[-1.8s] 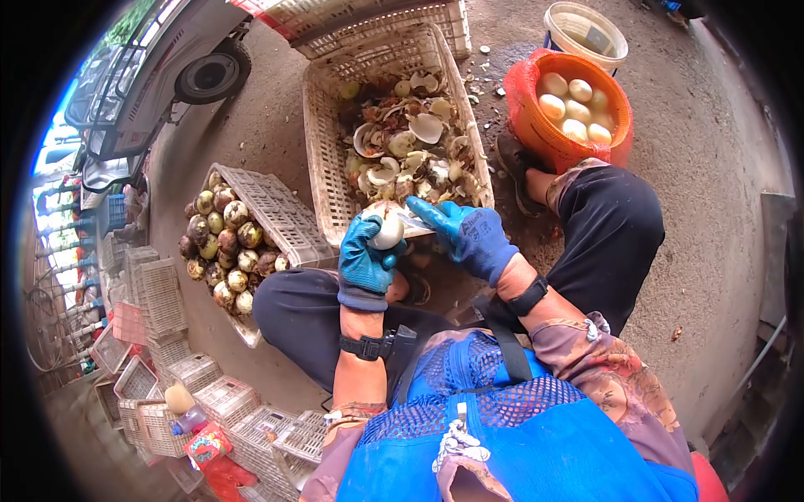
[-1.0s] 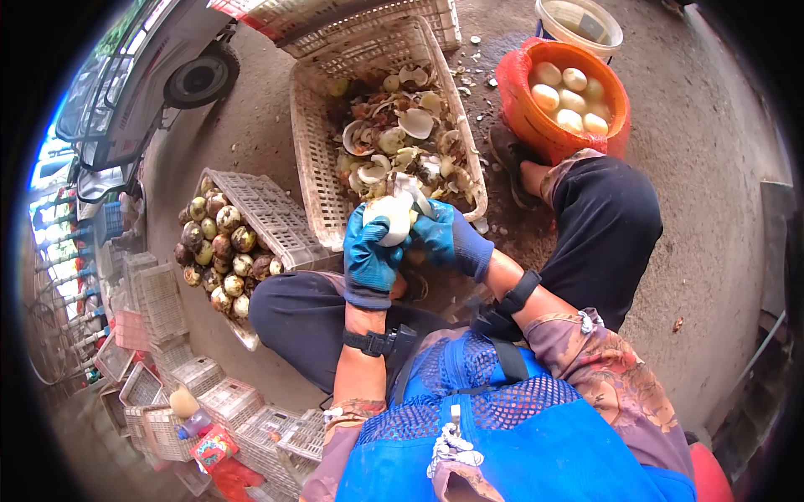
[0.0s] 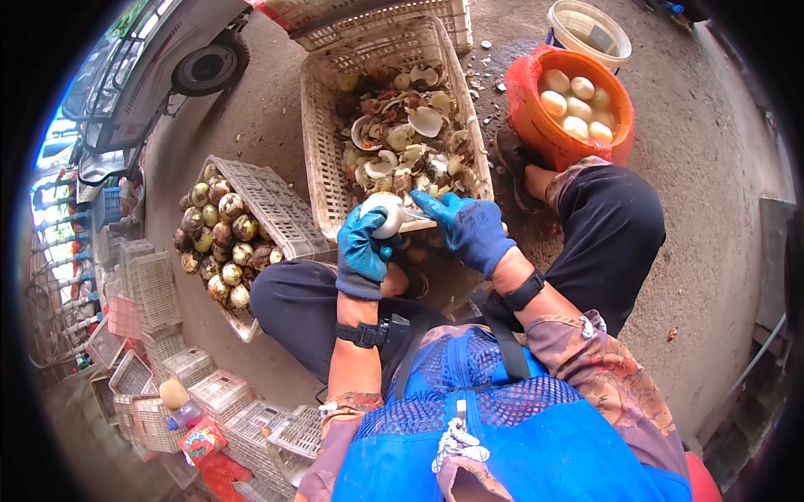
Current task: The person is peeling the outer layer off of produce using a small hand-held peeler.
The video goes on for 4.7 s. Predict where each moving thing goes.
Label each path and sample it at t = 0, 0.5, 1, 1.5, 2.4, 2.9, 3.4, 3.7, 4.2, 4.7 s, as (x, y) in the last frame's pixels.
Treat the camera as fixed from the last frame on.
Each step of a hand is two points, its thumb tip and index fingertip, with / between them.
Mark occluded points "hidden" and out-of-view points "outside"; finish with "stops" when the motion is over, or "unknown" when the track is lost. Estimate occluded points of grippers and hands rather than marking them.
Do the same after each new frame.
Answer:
peeled white onion: (382, 215) (387, 214) (396, 210) (402, 202) (439, 202) (415, 198) (378, 35) hidden hidden hidden
small curved peeling knife: (416, 212) (419, 211) (420, 201) (443, 179) (478, 178) (466, 178) (469, 193) (446, 211) (454, 193) (438, 264)
left hand: (377, 214)/(382, 200) (383, 213)/(390, 202) (398, 212)/(392, 194) (411, 210)/(393, 178) (437, 227)/(420, 171) (410, 207)/(396, 178) (339, 30)/(366, 23) outside (198, 96)/(227, 82) (224, 314)/(228, 309)
right hand: (444, 223)/(416, 194) (444, 223)/(417, 192) (432, 224)/(416, 193) (436, 194)/(429, 181) (460, 210)/(439, 177) (449, 206)/(444, 188) (471, 200)/(463, 200) (442, 233)/(436, 231) (462, 209)/(448, 194) (443, 283)/(432, 264)

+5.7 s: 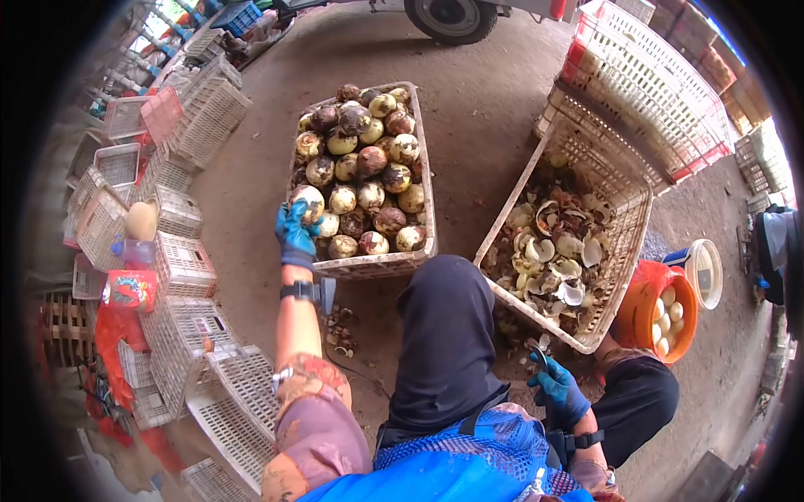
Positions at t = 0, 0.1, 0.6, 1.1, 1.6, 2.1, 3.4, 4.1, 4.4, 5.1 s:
small curved peeling knife: (540, 355) (552, 346) (571, 339) (595, 331) (578, 330) (574, 330) (550, 332) (567, 323) (587, 327) (565, 339)
yellowish onion with brown patches: (306, 203) (312, 214) (530, 308) (572, 328) (546, 325) (553, 324) (552, 329) (556, 332) (561, 327) (565, 327)
left hand: (302, 201)/(300, 196) (286, 216)/(319, 202) (525, 345)/(517, 257) (559, 305)/(577, 321) (536, 298)/(554, 323) (547, 312)/(556, 306) (554, 319)/(553, 313) (555, 322)/(556, 310) (558, 316)/(560, 304) (571, 336)/(562, 307)
right hand: (540, 375)/(534, 359) (546, 365)/(542, 347) (580, 371)/(594, 338) (586, 360)/(595, 331) (576, 345)/(567, 325) (571, 351)/(583, 324) (550, 357)/(566, 329) (562, 339)/(562, 329) (581, 335)/(575, 327) (571, 353)/(574, 339)

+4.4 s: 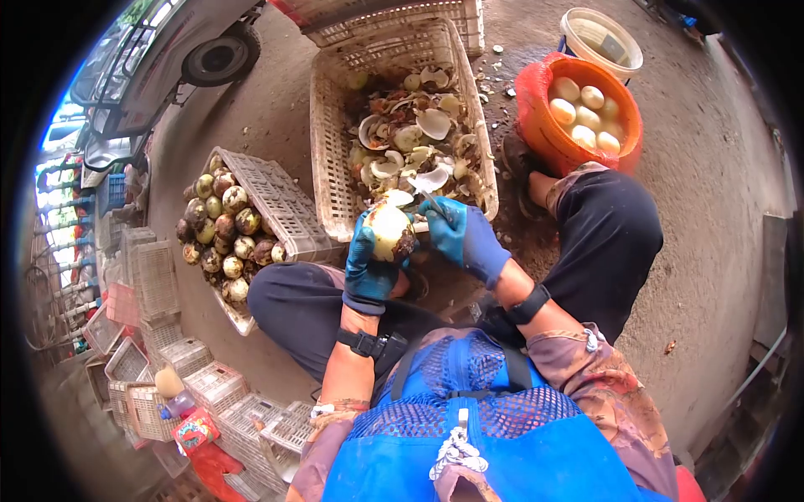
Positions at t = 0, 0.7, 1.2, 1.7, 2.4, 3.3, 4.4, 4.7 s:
small curved peeling knife: (435, 206) (406, 240) (414, 216) (433, 214) (424, 208) (430, 228) (432, 205) (452, 188)
yellowish onion with brown patches: (389, 233) (384, 233) (395, 238) (395, 228) (402, 231) (392, 228) (394, 215) (402, 221)
left hand: (363, 232)/(382, 211) (385, 239)/(382, 213) (407, 242)/(390, 221) (402, 234)/(389, 208) (419, 238)/(391, 211) (407, 243)/(382, 206) (405, 227)/(382, 197) (403, 229)/(385, 201)
right hand: (430, 219)/(422, 215) (429, 246)/(418, 231) (429, 238)/(426, 225) (436, 223)/(437, 218) (432, 227)/(430, 215) (451, 240)/(448, 235) (434, 217)/(435, 210) (452, 209)/(457, 201)

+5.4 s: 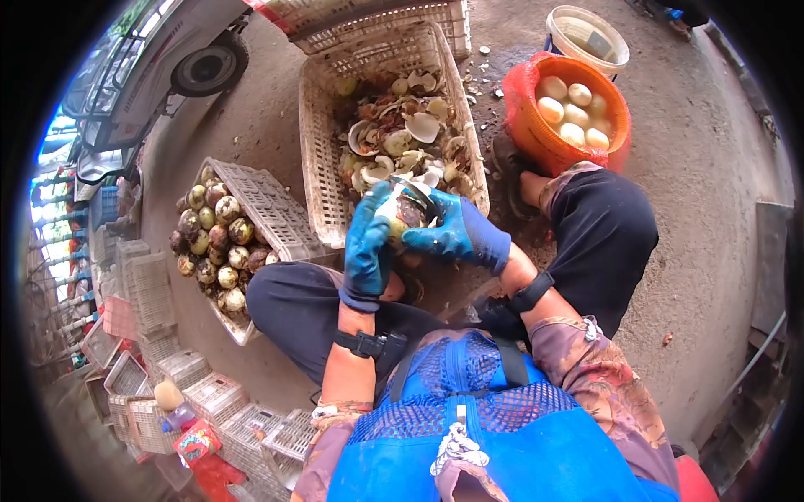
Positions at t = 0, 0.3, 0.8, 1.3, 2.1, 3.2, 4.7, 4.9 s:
small curved peeling knife: (420, 195) (420, 191) (395, 223) (405, 225) (405, 225) (405, 207) (438, 177) (432, 184)
yellowish onion with brown patches: (402, 217) (392, 223) (372, 214) (379, 220) (385, 231) (391, 215) (389, 213) (391, 223)
left hand: (385, 221)/(387, 191) (389, 227)/(386, 198) (349, 223)/(366, 200) (348, 221)/(370, 204) (359, 211)/(383, 208) (369, 204)/(378, 196) (353, 212)/(379, 196) (360, 215)/(374, 201)
right hand: (406, 232)/(395, 196) (407, 217)/(395, 187) (414, 239)/(402, 209) (422, 248)/(417, 227) (426, 234)/(414, 208) (421, 231)/(416, 207) (414, 207)/(411, 197) (417, 215)/(416, 198)

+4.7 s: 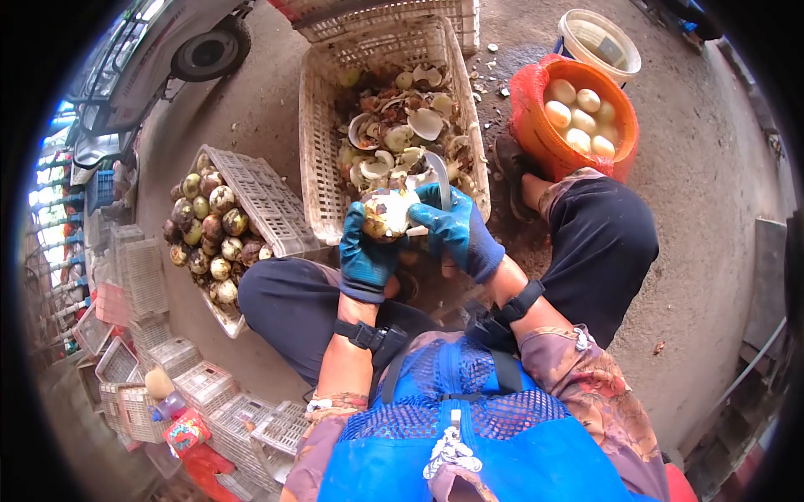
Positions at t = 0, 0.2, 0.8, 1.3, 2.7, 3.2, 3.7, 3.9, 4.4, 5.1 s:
small curved peeling knife: (441, 179) (434, 185) (395, 205) (412, 202) (426, 228) (413, 224) (424, 200) (431, 188) (430, 183) (424, 194)
left hand: (350, 210)/(378, 194) (358, 213)/(373, 199) (381, 213)/(387, 204) (405, 223)/(383, 193) (384, 229)/(371, 200) (385, 227)/(372, 201) (398, 223)/(377, 199) (408, 229)/(386, 197) (384, 215)/(383, 180) (395, 219)/(399, 193)
right hand: (414, 209)/(412, 198) (417, 217)/(417, 198) (407, 230)/(399, 201) (411, 224)/(403, 199) (432, 241)/(431, 231) (433, 234)/(424, 214) (431, 217)/(427, 207) (431, 208)/(425, 186) (420, 195)/(410, 198) (424, 207)/(419, 192)

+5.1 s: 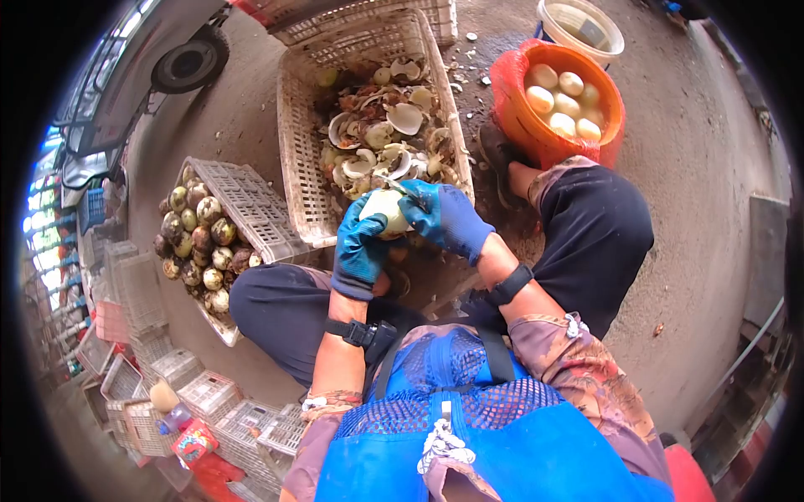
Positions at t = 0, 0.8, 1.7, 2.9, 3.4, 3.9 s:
small curved peeling knife: (404, 191) (435, 154) (406, 200) (422, 177) (416, 178) (452, 171)
left hand: (376, 219)/(380, 192) (375, 208)/(385, 194) (360, 203)/(377, 195) (364, 205)/(378, 189) (375, 212)/(386, 185) (345, 203)/(373, 194)
right hand: (405, 204)/(400, 190) (423, 173)/(416, 173) (400, 216)/(400, 206) (411, 191)/(404, 191) (416, 198)/(412, 196) (435, 187)/(436, 178)

